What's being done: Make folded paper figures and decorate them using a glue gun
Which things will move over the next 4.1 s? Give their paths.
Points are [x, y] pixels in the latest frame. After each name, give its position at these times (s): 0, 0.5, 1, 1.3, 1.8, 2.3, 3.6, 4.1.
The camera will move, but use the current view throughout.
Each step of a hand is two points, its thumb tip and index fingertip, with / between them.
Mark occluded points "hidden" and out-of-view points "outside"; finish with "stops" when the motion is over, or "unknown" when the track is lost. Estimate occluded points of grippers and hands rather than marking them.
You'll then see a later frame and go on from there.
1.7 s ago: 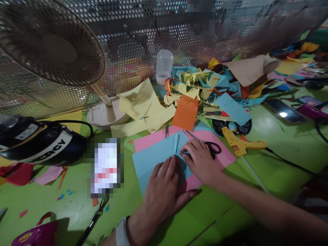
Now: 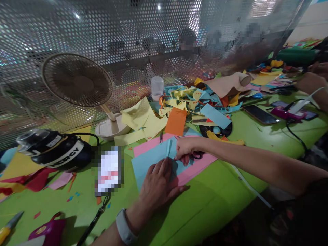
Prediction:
light blue folded paper figure: [172, 158] [169, 162] [170, 162] [170, 162] [169, 165] [171, 164] stops
left hand: [187, 189]/[174, 162] [174, 159]/[164, 164] [177, 163]/[166, 165] [172, 164]/[167, 163] [167, 165]/[166, 161] [168, 174]/[170, 170] [169, 178]/[172, 169] [168, 179]/[172, 172]
right hand: [173, 162]/[181, 161] [176, 160]/[181, 162] [177, 160]/[183, 163] [176, 161]/[182, 162] [177, 159]/[180, 162] [177, 165]/[178, 159] [175, 161]/[177, 161] [175, 162]/[174, 163]

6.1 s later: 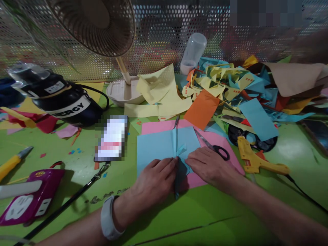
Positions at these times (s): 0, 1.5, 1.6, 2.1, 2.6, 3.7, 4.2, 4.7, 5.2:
light blue folded paper figure: [180, 157] [182, 163] [182, 164] [182, 161] [180, 160] [182, 160] [182, 160] [181, 157] [188, 158]
left hand: [173, 177]/[178, 168] [186, 184]/[181, 160] [186, 183]/[181, 161] [186, 184]/[182, 160] [183, 158]/[169, 163] [182, 164]/[168, 163] [177, 154]/[170, 158] [175, 156]/[174, 158] [193, 161]/[187, 160]
right hand: [193, 163]/[188, 166] [182, 166]/[192, 174] [183, 167]/[193, 174] [183, 164]/[192, 172] [185, 163]/[192, 172] [185, 164]/[192, 175] [185, 165]/[191, 174] [185, 155]/[193, 151] [195, 161]/[197, 159]

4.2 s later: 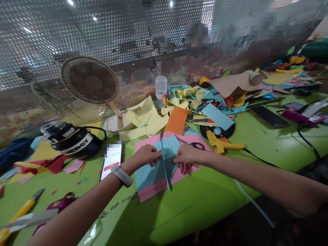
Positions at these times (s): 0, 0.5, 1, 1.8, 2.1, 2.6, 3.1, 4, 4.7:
light blue folded paper figure: [169, 159] [166, 157] [166, 152] [172, 172] [175, 161] [155, 147] [156, 147] [156, 146] [156, 144]
left hand: [164, 156]/[160, 161] [161, 157]/[161, 159] [168, 152]/[168, 155] [169, 171]/[171, 174] [143, 140]/[143, 141] [158, 139]/[158, 146] [158, 142]/[163, 149] [160, 145]/[163, 148] [166, 148]/[167, 147]
right hand: [173, 163]/[177, 167] [168, 153]/[175, 150] [169, 151]/[175, 152] [175, 174]/[178, 173] [177, 158]/[181, 158] [165, 150]/[164, 147] [166, 162]/[160, 162] [165, 150]/[173, 153] [165, 147]/[173, 152]

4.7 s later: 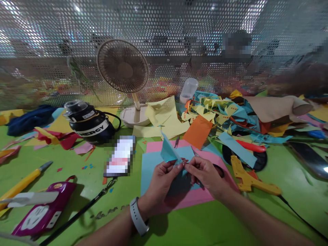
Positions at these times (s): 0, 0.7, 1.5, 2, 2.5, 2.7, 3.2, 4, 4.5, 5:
light blue folded paper figure: [173, 156] [174, 156] [170, 154] [170, 155] [170, 156] [171, 157] [172, 158] [172, 161] [174, 159] [190, 168]
left hand: [185, 165]/[184, 162] [184, 164]/[182, 161] [183, 163]/[182, 163] [183, 162]/[183, 163] [183, 162]/[182, 160] [183, 163]/[182, 162] [185, 165]/[185, 165] [181, 162]/[178, 163] [183, 163]/[178, 167] [192, 187]/[189, 189]
right hand: [184, 164]/[190, 171] [183, 165]/[190, 170] [182, 169]/[185, 174] [180, 170]/[185, 174] [185, 166]/[186, 174] [185, 167]/[188, 176] [180, 174]/[182, 182] [178, 181]/[181, 184] [181, 177]/[186, 186] [188, 164]/[199, 173]

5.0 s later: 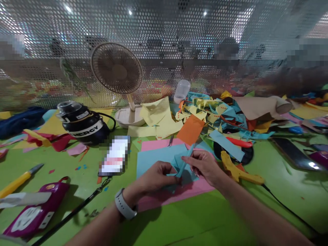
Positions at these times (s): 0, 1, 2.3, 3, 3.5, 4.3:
light blue folded paper figure: [182, 163] [168, 152] [173, 152] stops
left hand: [184, 181]/[181, 183] [168, 153]/[165, 157] [169, 154]/[171, 161] [171, 155]/[173, 163] [172, 156]/[175, 164] [174, 158]/[173, 168]
right hand: [180, 159]/[191, 167] [183, 165]/[178, 155] [176, 165]/[177, 171] [176, 165]/[179, 172] [177, 165]/[180, 173] [177, 164]/[183, 172]

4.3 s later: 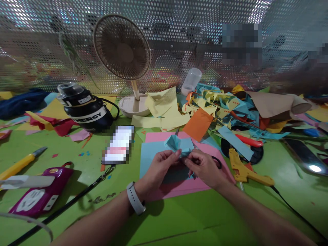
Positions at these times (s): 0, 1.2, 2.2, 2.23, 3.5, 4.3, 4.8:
light blue folded paper figure: [179, 146] [179, 146] [183, 148] [182, 147] [176, 162] [175, 200] [176, 188]
left hand: [182, 152]/[179, 162] [183, 153]/[180, 159] [179, 149]/[180, 161] [182, 152]/[182, 163] [162, 166]/[162, 171] [173, 177]/[173, 166] [175, 175]/[175, 164]
right hand: [183, 159]/[189, 167] [185, 155]/[181, 165] [188, 155]/[194, 166] [187, 155]/[193, 166] [219, 137]/[211, 159] [175, 169]/[176, 166] [182, 171]/[180, 163]

